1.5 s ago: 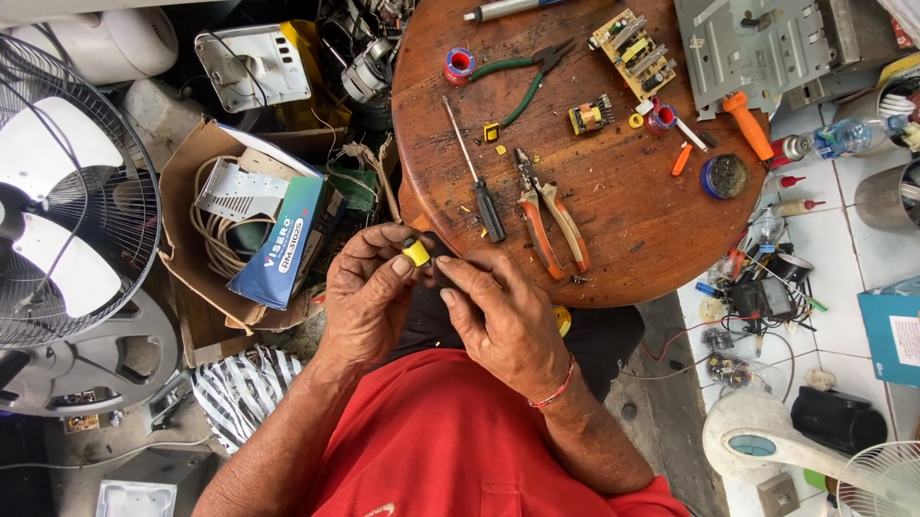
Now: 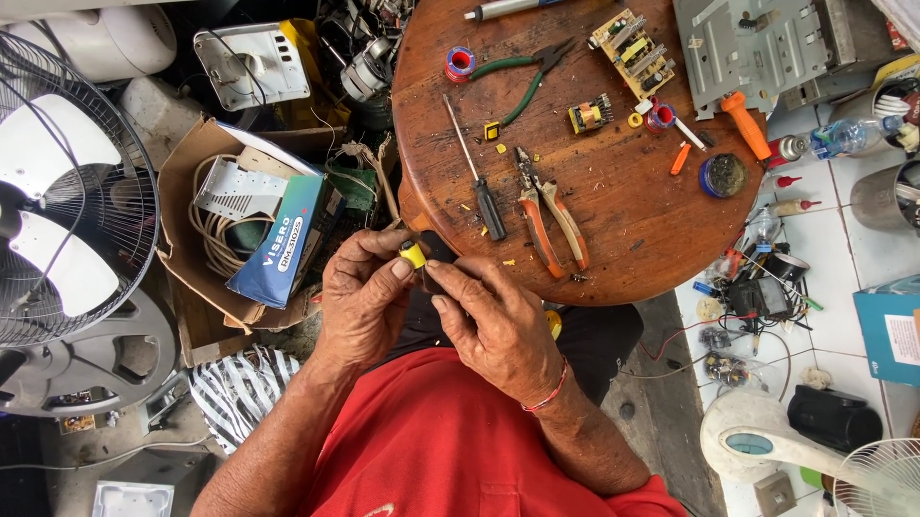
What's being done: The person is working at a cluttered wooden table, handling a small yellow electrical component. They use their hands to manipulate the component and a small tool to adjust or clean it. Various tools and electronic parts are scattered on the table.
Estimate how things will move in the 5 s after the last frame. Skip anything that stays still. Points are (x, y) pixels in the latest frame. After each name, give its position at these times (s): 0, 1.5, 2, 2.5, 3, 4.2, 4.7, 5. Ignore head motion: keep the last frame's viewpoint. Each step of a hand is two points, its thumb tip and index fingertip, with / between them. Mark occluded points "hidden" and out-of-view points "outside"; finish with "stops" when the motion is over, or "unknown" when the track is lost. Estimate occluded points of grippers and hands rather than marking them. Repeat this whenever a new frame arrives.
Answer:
small yellow-taped transformer component: (413, 256) (431, 278) (432, 282) (429, 271) (430, 270) (471, 208) stops
yellow utility knife: (431, 281) (451, 302) (455, 302) (463, 293) (452, 287) (572, 307) (552, 315) (550, 313)
left hand: (408, 262)/(405, 240) (431, 283)/(422, 257) (433, 292)/(422, 261) (434, 291)/(420, 256) (441, 276)/(433, 241) (471, 218)/(473, 200) (464, 219)/(467, 203) (466, 220)/(466, 203)
right hand: (440, 294)/(427, 264) (464, 310)/(443, 271) (465, 312)/(443, 277) (478, 311)/(460, 259) (455, 304)/(452, 270) (481, 232)/(488, 233) stops

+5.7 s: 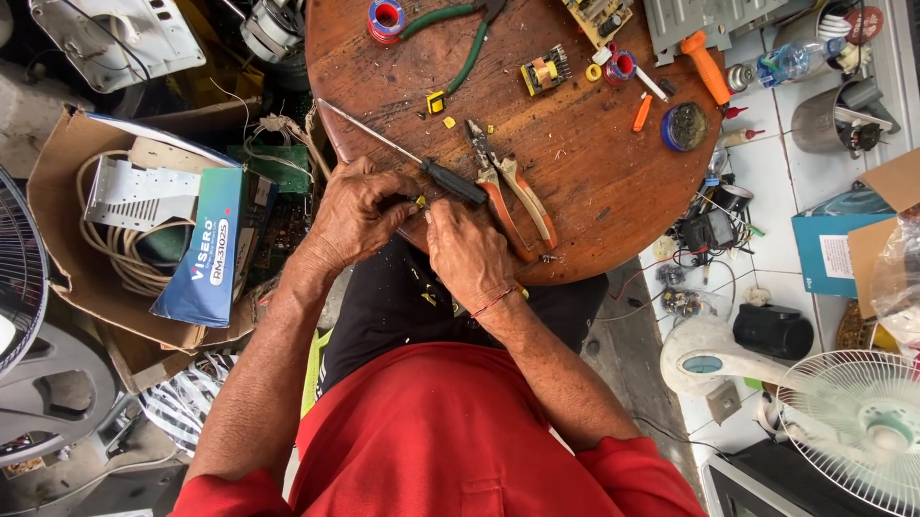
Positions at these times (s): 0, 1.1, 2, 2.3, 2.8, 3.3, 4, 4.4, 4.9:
small yellow-taped transformer component: (418, 201) (416, 197) (423, 239) (435, 259) (432, 269) (439, 277) (444, 283) (446, 284) (448, 295)
yellow utility knife: (523, 293) (532, 286) (563, 334) (447, 295) (450, 300) (456, 306) (564, 347) (463, 307) (465, 312)
left hand: (416, 209)/(409, 196) (413, 204)/(409, 194) (429, 250)/(415, 218) (445, 270)/(428, 238) (442, 285)/(421, 261) (445, 292)/(423, 274) (450, 293)/(433, 279) (451, 297)/(433, 282) (451, 306)/(438, 289)
right hand: (429, 220)/(436, 219) (436, 224)/(437, 223) (470, 294)/(465, 242) (445, 305)/(445, 256) (449, 309)/(440, 270) (463, 310)/(454, 270) (458, 315)/(447, 277) (474, 307)/(455, 276) (465, 325)/(456, 287)

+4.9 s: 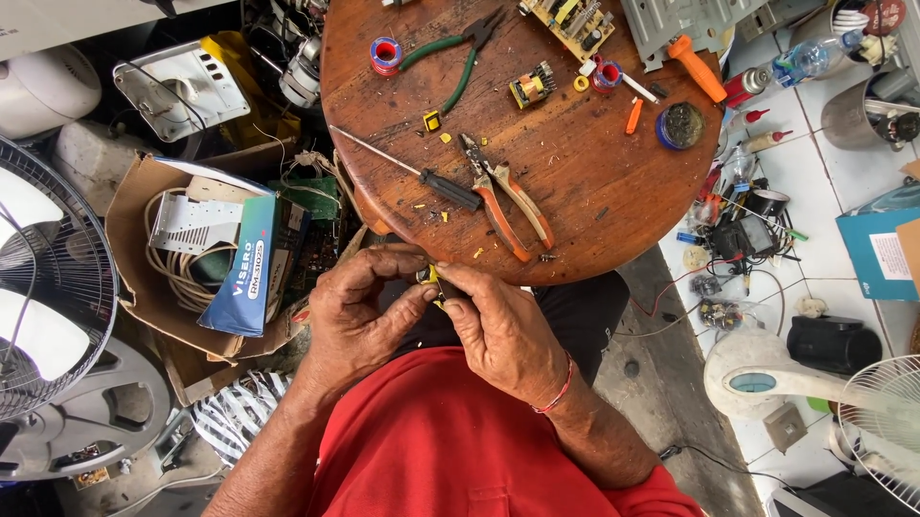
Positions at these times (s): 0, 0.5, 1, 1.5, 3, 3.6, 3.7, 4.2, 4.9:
left hand: (432, 285)/(419, 269) (438, 285)/(426, 273) (438, 284)/(427, 270) (437, 290)/(431, 277) (438, 304)/(411, 275) (432, 287)/(425, 261) (426, 281)/(422, 256) (427, 272)/(420, 241) (412, 278)/(416, 253)
right hand: (446, 303)/(438, 270) (466, 292)/(444, 274) (463, 297)/(442, 260) (461, 301)/(448, 274) (463, 318)/(450, 270) (457, 306)/(440, 273) (453, 309)/(439, 271) (444, 308)/(440, 275) (446, 312)/(443, 275)

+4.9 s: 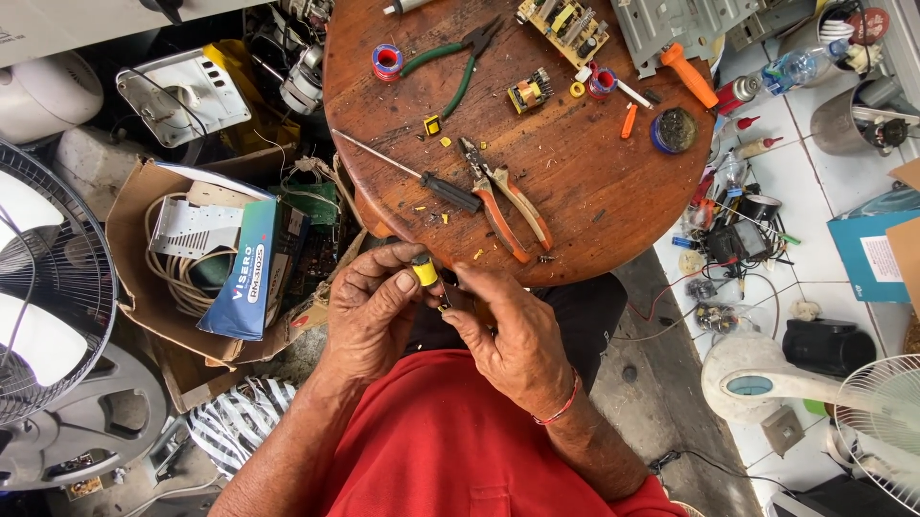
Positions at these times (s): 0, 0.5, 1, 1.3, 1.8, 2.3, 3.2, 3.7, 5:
small yellow-taped transformer component: (424, 270) (425, 269) (430, 278) (430, 281) (420, 268) (384, 226) (410, 253) (419, 220) (418, 215)
yellow utility knife: (446, 300) (476, 326) (446, 296) (449, 298) (446, 293) (498, 337) (492, 296) (456, 254) (527, 285)
left hand: (414, 276)/(418, 252) (417, 278)/(418, 251) (436, 291)/(425, 265) (433, 292)/(426, 268) (426, 281)/(408, 261) (376, 240)/(386, 210) (402, 259)/(397, 248) (424, 229)/(418, 207) (424, 221)/(419, 207)
right hand: (449, 309)/(446, 272) (447, 312)/(440, 281) (451, 307)/(441, 284) (449, 306)/(441, 285) (449, 304)/(444, 280) (501, 296)/(481, 277) (478, 313)/(470, 286) (457, 267)/(462, 247) (435, 234)/(444, 235)

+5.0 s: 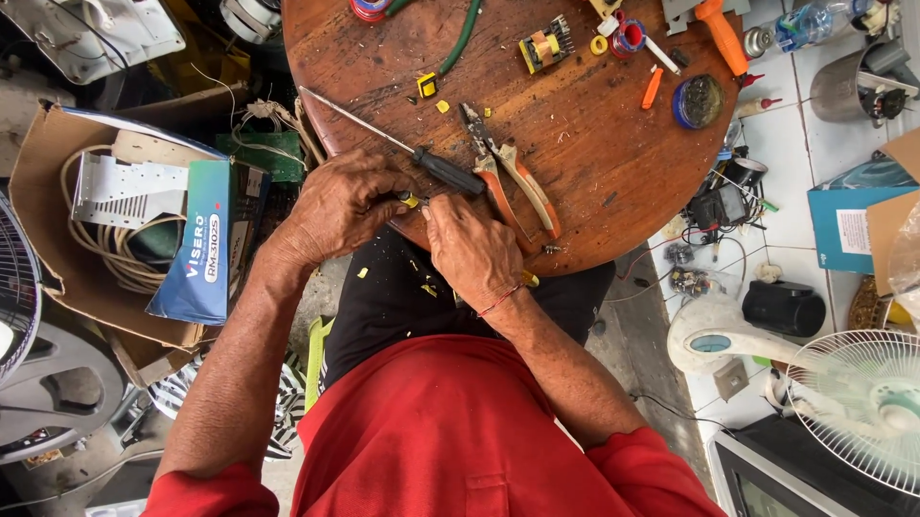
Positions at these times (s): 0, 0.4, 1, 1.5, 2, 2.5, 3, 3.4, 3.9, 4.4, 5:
small yellow-taped transformer component: (410, 200) (410, 200) (408, 199) (409, 199) (408, 201) (408, 200) (407, 202) (407, 204) (413, 205) (491, 268) (483, 285)
yellow utility knife: (529, 279) (523, 282) (523, 283) (529, 280) (533, 280) (527, 279) (527, 280) (529, 281) (544, 288) (508, 279) (497, 294)
left hand: (417, 207)/(411, 190) (420, 207)/(414, 193) (417, 205)/(410, 193) (416, 208)/(411, 193) (414, 208)/(409, 192) (411, 206)/(407, 194) (410, 206)/(411, 192) (410, 207)/(409, 193) (423, 219)/(415, 205) (496, 272)/(497, 238) (485, 294)/(484, 271)
right hand: (427, 219)/(436, 218) (425, 217)/(436, 222) (430, 220)/(438, 221) (438, 227)/(439, 225) (441, 224)/(441, 225) (431, 221)/(437, 223) (433, 223)/(437, 224) (439, 232)/(437, 227) (452, 228)/(444, 225) (519, 287)/(510, 285) (515, 296)/(506, 305)

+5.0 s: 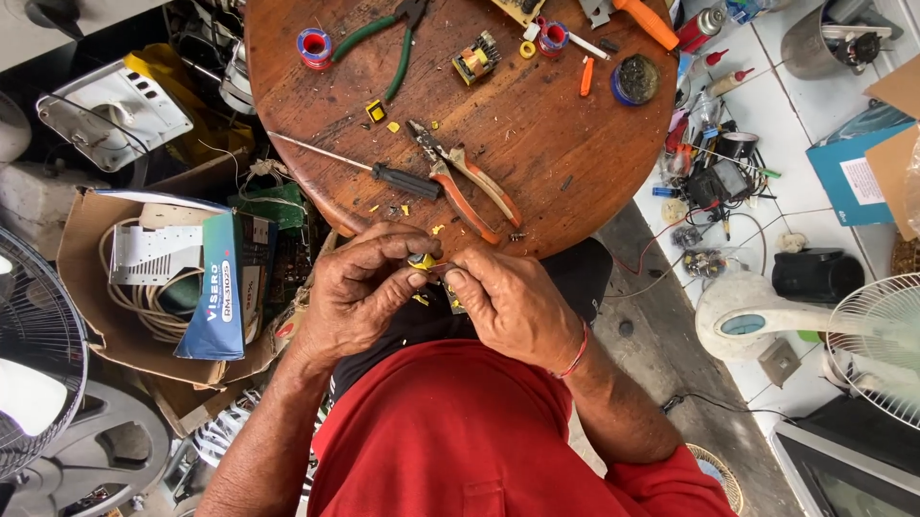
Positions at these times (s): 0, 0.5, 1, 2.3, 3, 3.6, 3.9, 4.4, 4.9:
small yellow-taped transformer component: (421, 260) (424, 259) (424, 265) (415, 259) (411, 268) stops
yellow utility knife: (443, 270) (448, 271) (448, 279) (455, 283) (437, 282) (435, 287) (434, 287) (431, 283) (441, 280)
left hand: (426, 268)/(420, 247) (431, 273)/(427, 240) (435, 278)/(419, 235) (421, 270)/(426, 252) (423, 274)/(421, 258) (420, 277)/(412, 265) (420, 283)/(418, 263) (407, 286)/(416, 258) (407, 285)/(410, 261)
right hand: (457, 269)/(456, 281) (449, 276)/(455, 286) (465, 273)/(451, 278) (458, 288)/(443, 225) (435, 289)/(418, 256) (432, 295)/(417, 261) (441, 291)/(419, 264) (449, 286)/(420, 279) (458, 281)/(433, 257)

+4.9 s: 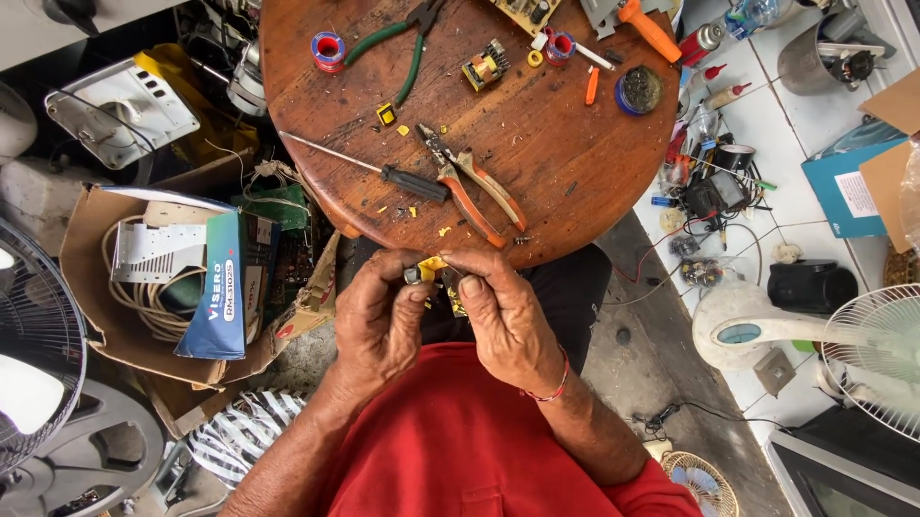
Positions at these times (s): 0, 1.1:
left hand: (419, 282)/(422, 259) (433, 269)/(435, 251)
right hand: (469, 280)/(443, 256) (449, 260)/(442, 250)

